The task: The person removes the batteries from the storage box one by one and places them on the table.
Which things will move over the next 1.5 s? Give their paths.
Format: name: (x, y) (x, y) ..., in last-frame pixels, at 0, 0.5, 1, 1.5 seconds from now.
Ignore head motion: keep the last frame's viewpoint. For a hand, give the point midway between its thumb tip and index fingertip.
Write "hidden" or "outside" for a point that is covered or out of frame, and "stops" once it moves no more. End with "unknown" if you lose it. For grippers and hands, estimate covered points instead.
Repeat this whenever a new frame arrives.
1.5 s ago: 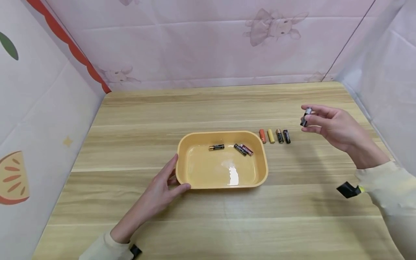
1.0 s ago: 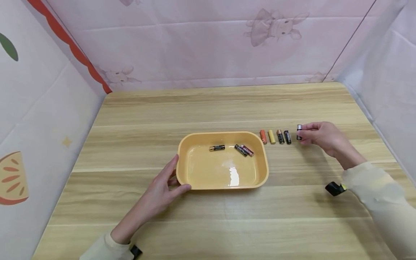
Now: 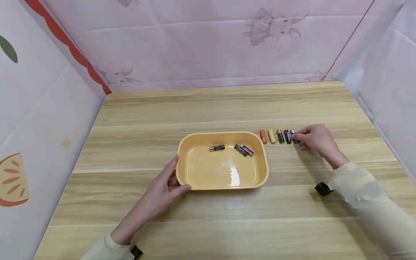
right hand: (290, 137) (290, 136) (292, 129) (257, 115)

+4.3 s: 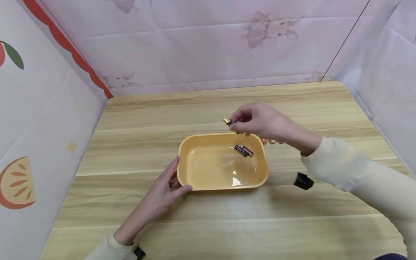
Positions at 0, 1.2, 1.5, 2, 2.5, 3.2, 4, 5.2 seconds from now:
black and gold battery: (230, 123) (315, 112) (313, 122) (307, 132) (303, 136) (301, 137) (301, 136) hidden
right hand: (228, 129) (309, 114) (306, 123) (302, 132) (298, 137) (296, 138) (297, 136) (245, 135)

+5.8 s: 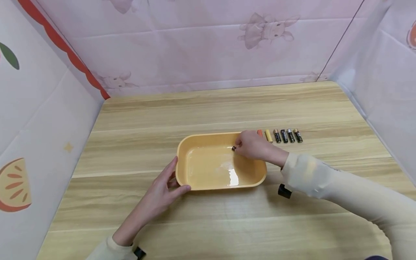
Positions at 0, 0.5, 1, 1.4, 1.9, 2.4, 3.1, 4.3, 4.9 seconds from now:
black battery with grey label: (235, 149) (235, 154) (230, 156) (228, 149) (244, 124) (294, 107) (318, 119) (307, 135) (305, 135)
right hand: (237, 151) (239, 152) (229, 159) (223, 149) (239, 124) (287, 110) (313, 120) (301, 135) (299, 135)

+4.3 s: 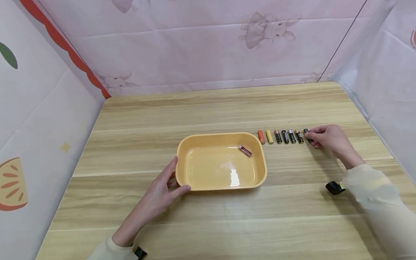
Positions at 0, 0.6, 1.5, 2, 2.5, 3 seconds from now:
right hand: (302, 135) (300, 136) (303, 133) (301, 125) (273, 122) (241, 148)

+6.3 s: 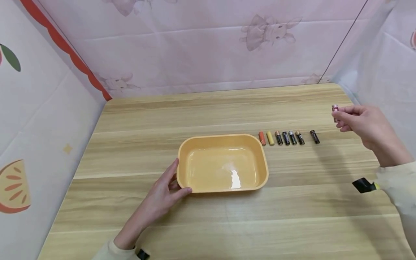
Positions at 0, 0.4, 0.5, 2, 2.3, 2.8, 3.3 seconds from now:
dark red battery: (335, 113) (333, 127) (332, 130) (316, 137) stops
right hand: (327, 114) (324, 127) (323, 130) (312, 138) stops

